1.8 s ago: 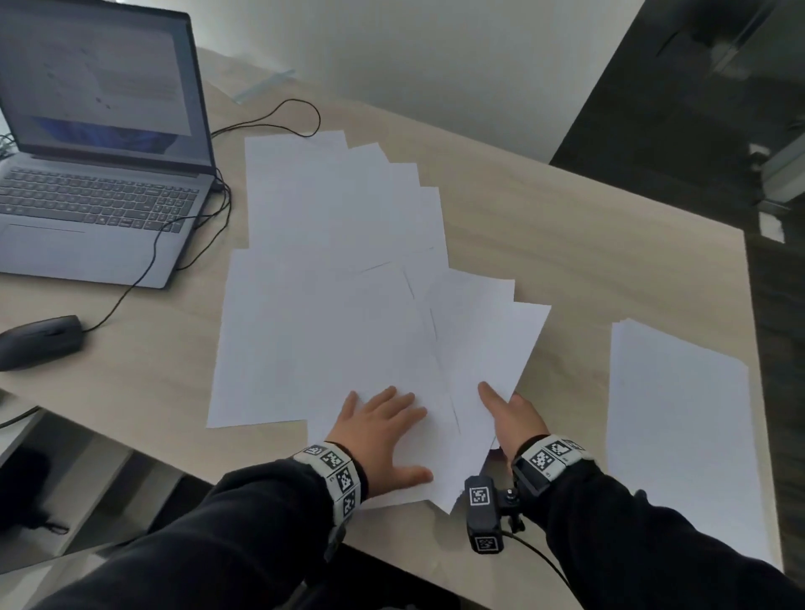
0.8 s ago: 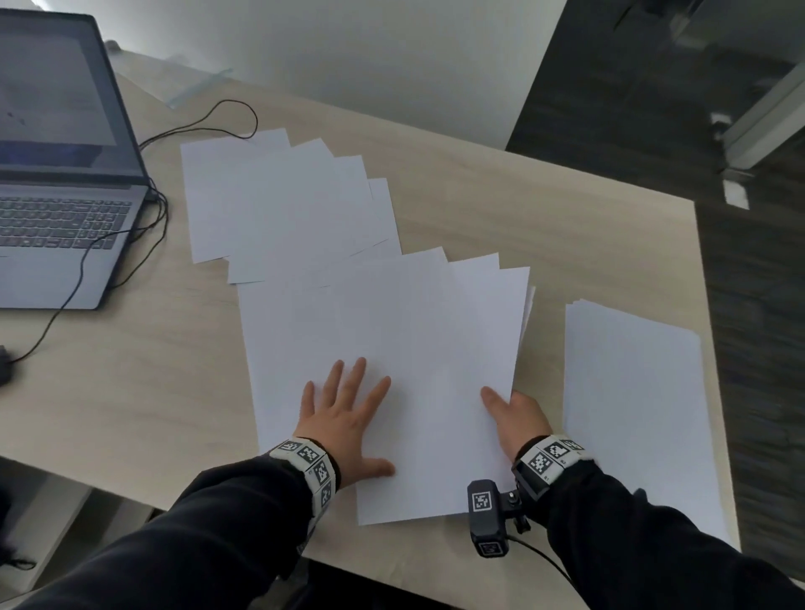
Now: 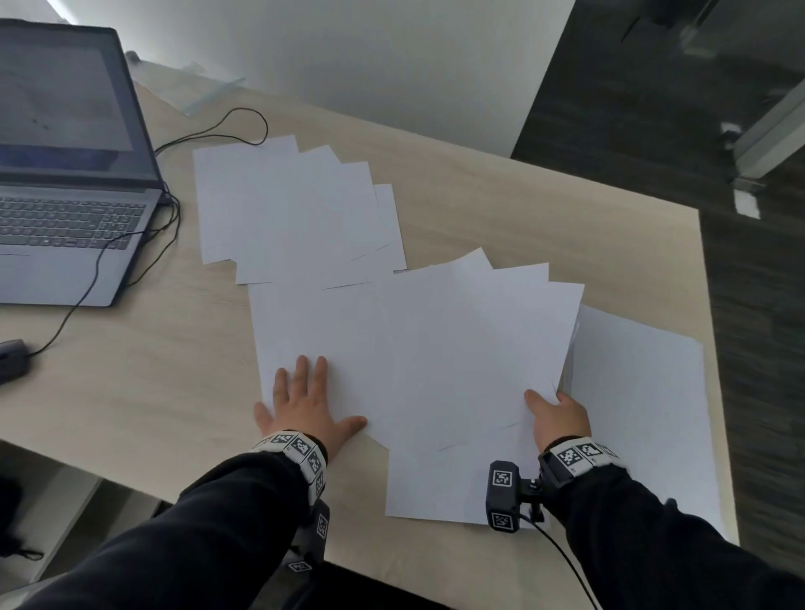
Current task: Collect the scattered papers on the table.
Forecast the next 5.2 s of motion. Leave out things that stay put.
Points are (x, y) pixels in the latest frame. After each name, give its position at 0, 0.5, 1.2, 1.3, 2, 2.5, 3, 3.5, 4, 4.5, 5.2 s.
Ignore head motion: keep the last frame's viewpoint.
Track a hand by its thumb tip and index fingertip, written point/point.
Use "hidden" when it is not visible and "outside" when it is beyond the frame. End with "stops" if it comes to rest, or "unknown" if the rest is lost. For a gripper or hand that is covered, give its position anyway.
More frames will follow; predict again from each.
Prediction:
loose white paper sheets: (472, 377) (515, 381) (528, 419) (527, 418) (512, 421) (512, 421) (519, 400) (516, 381) (551, 263) (544, 303) (544, 325)
single white paper sheet: (314, 346) (335, 341) (476, 342) (472, 334) (531, 386) (539, 390) hidden hidden hidden hidden hidden
left hand: (364, 413)/(318, 356) (347, 398)/(326, 377) (433, 398)/(411, 369) (435, 379)/(411, 365) (462, 462)/(469, 406) (465, 464)/(475, 412) (460, 398)/(413, 346) (457, 355)/(464, 331) (479, 271)/(476, 265) (485, 299)/(475, 292) (496, 323)/(489, 296)
right hand: (529, 389)/(529, 395) (578, 396)/(576, 400) (585, 425)/(586, 433) (588, 423)/(593, 432) (570, 406)/(556, 419) (583, 444)/(574, 432) (570, 409)/(572, 403) (560, 390)/(559, 381) (610, 312)/(626, 319) (591, 333)/(604, 331) (592, 331)/(598, 308)

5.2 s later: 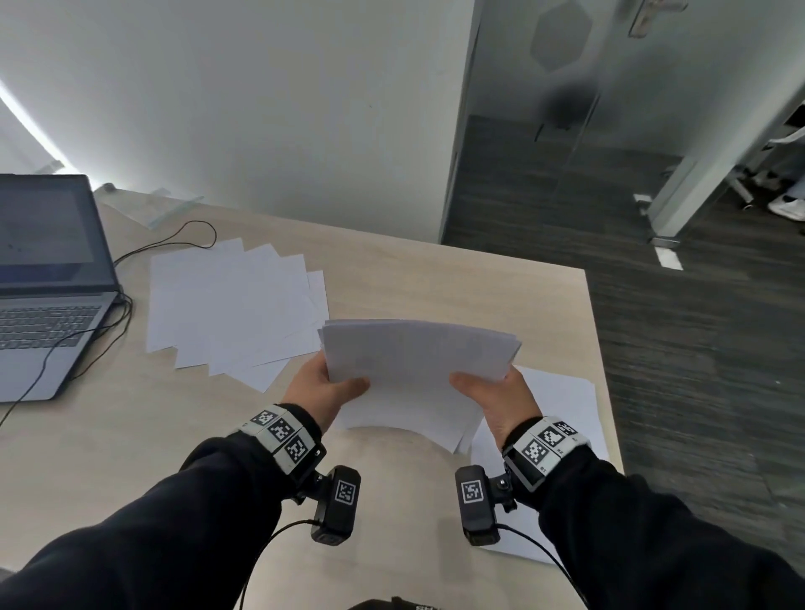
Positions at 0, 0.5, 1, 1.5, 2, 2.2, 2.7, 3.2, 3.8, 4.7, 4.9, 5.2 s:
loose white paper sheets: (413, 375) (418, 380) (522, 446) (538, 456) hidden hidden hidden hidden hidden hidden hidden hidden
fanned white paper sheets: (237, 311) (237, 311) (237, 311) (237, 311) (237, 311) (237, 311) (237, 311) (255, 323) (295, 366) (310, 400) (320, 406) (318, 408)
neat white paper stack: (553, 434) (553, 434) (553, 434) (551, 445) (549, 453) (538, 450) (513, 430) stops
left hand: (371, 377)/(365, 355) (363, 415)/(370, 403) (474, 441)/(469, 430) (488, 451)/(476, 427) (511, 468)/(508, 454) (481, 451)/(481, 441) (250, 396)/(258, 389) (211, 334)/(207, 308) (240, 373)/(238, 332) (240, 374)/(224, 340) (249, 396)/(246, 357) (247, 413)/(242, 359)
right hand: (450, 376)/(458, 357) (467, 427)/(454, 413) (586, 472)/(581, 451) (608, 479)/(611, 466) (588, 482)/(590, 462) (559, 463)/(563, 440) (368, 385)/(366, 374) (303, 339)/(315, 330) (319, 352)/(353, 341) (343, 385)/(349, 393) (332, 379)/(337, 381) (331, 373)/(339, 373)

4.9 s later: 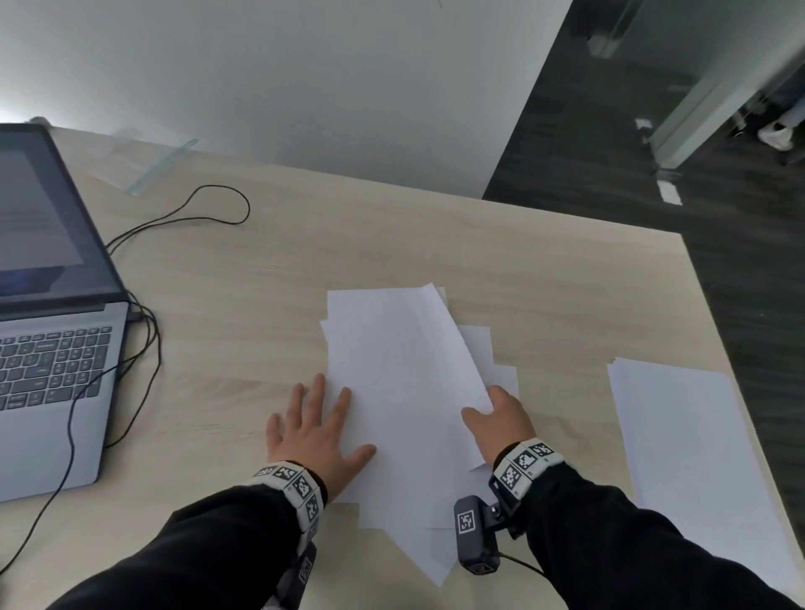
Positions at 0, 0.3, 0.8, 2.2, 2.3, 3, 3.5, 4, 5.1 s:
fanned white paper sheets: (409, 413) (407, 416) (442, 414) (434, 436) (435, 442) (416, 444) (402, 449) (393, 452) (430, 309)
left hand: (371, 441)/(343, 385) (374, 464)/(346, 392) (373, 481)/(342, 391) (383, 500)/(364, 401) (376, 489)/(363, 397) (336, 420)/(308, 369) (330, 431)/(298, 391) (329, 425)/(275, 386) (376, 350)/(365, 315)
right hand: (469, 409)/(471, 408) (465, 401)/(468, 396) (538, 422)/(540, 416) (535, 434)/(531, 427) (546, 433)/(544, 427) (480, 439)/(500, 420) (468, 431)/(477, 410) (450, 452)/(457, 444) (482, 362)/(488, 357)

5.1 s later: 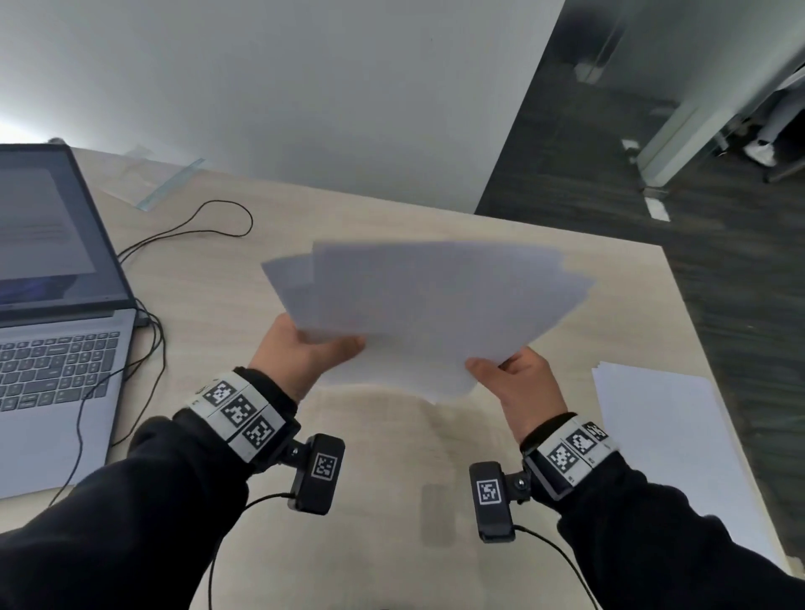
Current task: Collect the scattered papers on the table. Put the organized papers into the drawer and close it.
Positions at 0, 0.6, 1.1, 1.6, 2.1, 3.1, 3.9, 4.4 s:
fanned white paper sheets: (421, 314) (415, 354) (424, 381) (483, 398) (672, 479) hidden hidden hidden
neat white paper stack: (679, 453) (679, 453) (679, 453) (679, 453) (679, 453) (679, 477) (624, 403) (630, 388)
left hand: (368, 346)/(357, 313) (362, 362)/(358, 336) (356, 388)/(364, 375) (430, 419)/(435, 407) (609, 487)/(615, 464) (702, 502)/(688, 462) (647, 432)/(627, 407) (663, 421)/(649, 390)
right hand: (467, 359)/(472, 354) (454, 381)/(458, 360) (465, 409)/(464, 402) (541, 435)/(537, 415) (732, 504)/(730, 478) (794, 522)/(786, 518) (760, 476)/(762, 445) (744, 439)/(739, 412)

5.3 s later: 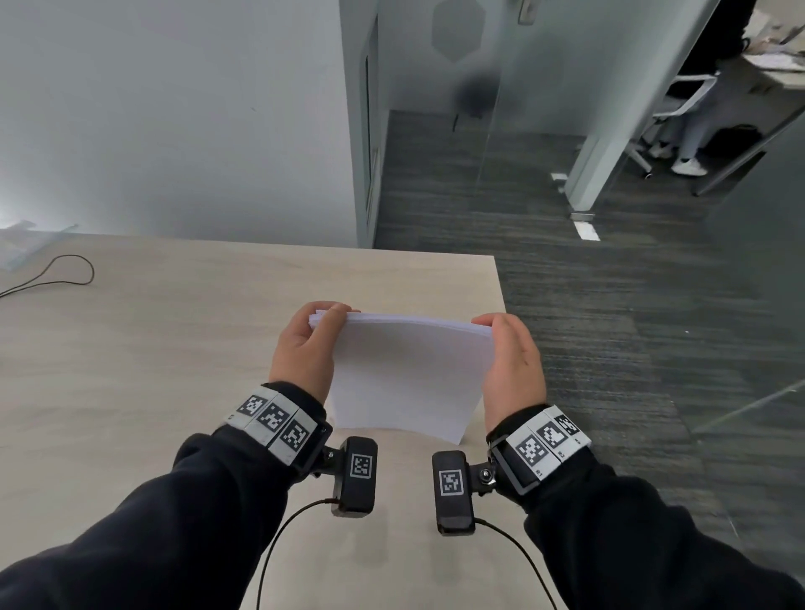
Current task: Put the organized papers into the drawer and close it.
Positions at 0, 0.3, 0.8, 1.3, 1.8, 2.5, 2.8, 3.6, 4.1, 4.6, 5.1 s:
neat white paper stack: (405, 374) (405, 373) (409, 373) (408, 384) (408, 381) (410, 390) (409, 394) (336, 397) outside outside outside
left hand: (337, 307)/(350, 314) (333, 307)/(342, 302) (368, 361)/(353, 335) (360, 385)/(357, 359) (363, 388)/(361, 365) (366, 409)/(362, 389) (366, 420)/(364, 407) (295, 437)/(286, 423) outside outside outside
right hand: (498, 323)/(474, 329) (503, 316)/(478, 323) (451, 357)/(456, 346) (448, 392)/(452, 373) (444, 387)/(446, 375) (443, 400)/(445, 391) (442, 410)/(445, 401) (376, 415)/(380, 393) (85, 562)/(56, 549) outside outside

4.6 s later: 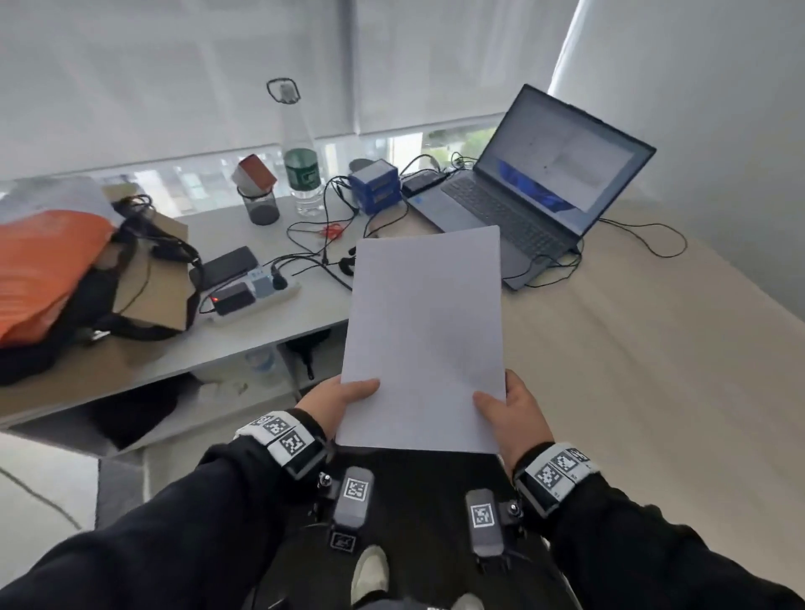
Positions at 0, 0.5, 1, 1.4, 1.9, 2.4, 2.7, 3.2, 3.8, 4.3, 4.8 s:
neat white paper stack: (424, 340) (393, 359) (351, 398) (325, 419) (262, 474) (223, 488) (212, 469) (218, 451) (224, 449) (201, 466) (201, 466)
white cabinet drawer: (208, 453) (208, 453) (208, 453) (208, 453) (208, 453) (208, 453) (208, 453) (208, 453) (208, 453) (145, 490) (150, 485)
left hand: (382, 388)/(383, 384) (360, 403)/(356, 404) (326, 442)/(323, 446) (313, 446)/(309, 447) (247, 470)/(250, 470) (211, 496)/(205, 503) (201, 487)/(199, 488) (207, 476)/(204, 472) (209, 469)/(208, 474) (214, 498)/(210, 507) (206, 504)/(213, 492)
right hand: (478, 395)/(475, 375) (438, 403)/(433, 383) (388, 439)/(385, 425) (360, 449)/(361, 436) (312, 482)/(314, 470) (277, 477)/(288, 470) (261, 462)/(273, 453) (255, 453)/(267, 446) (258, 448)/(266, 453) (248, 494)/(258, 490) (264, 478)/(269, 478)

